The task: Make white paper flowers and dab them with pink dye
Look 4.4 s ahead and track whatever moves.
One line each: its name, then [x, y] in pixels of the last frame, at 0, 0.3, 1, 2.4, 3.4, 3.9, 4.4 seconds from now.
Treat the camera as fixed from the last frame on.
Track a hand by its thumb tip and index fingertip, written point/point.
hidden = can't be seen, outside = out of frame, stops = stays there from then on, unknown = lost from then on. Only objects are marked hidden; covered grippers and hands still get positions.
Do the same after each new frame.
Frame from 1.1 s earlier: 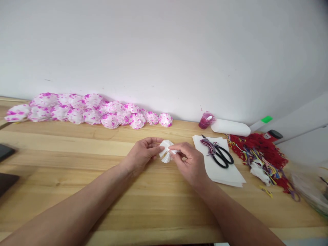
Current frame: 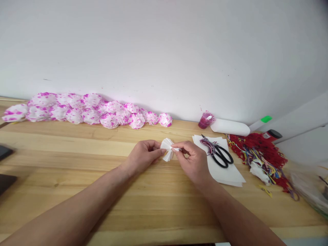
left hand: [169, 150]/[164, 153] [167, 148]/[165, 154] [169, 151]/[166, 156] [167, 154]/[169, 159] stops

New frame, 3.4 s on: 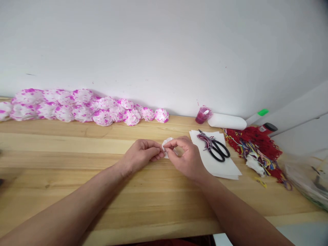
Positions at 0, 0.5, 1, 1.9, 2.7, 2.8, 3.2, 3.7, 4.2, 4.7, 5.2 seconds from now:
right hand: [170, 148]/[165, 147] [170, 148]/[166, 147] [170, 148]/[166, 147] [171, 149]/[169, 148] [171, 148]/[170, 148] [169, 149]/[168, 149] [171, 149]/[170, 152] [171, 148]/[170, 151] [170, 149]/[171, 152] [170, 148]/[170, 148] [169, 148]/[169, 150]

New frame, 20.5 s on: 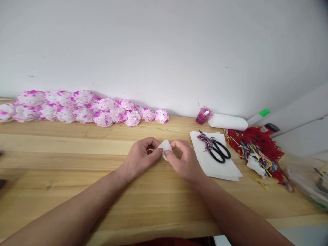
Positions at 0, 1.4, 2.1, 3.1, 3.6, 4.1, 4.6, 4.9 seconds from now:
left hand: [164, 150]/[160, 152] [163, 147]/[159, 151] [162, 147]/[159, 151] [163, 147]/[158, 149] [165, 147]/[161, 149] [164, 146]/[162, 147] [160, 140]/[163, 138] [167, 152]/[166, 146]
right hand: [168, 151]/[170, 153] [168, 152]/[170, 155] [168, 153]/[170, 155] [167, 151]/[167, 155] [167, 153]/[169, 156] [168, 149]/[167, 153] [172, 143]/[174, 152] [174, 140]/[174, 148]

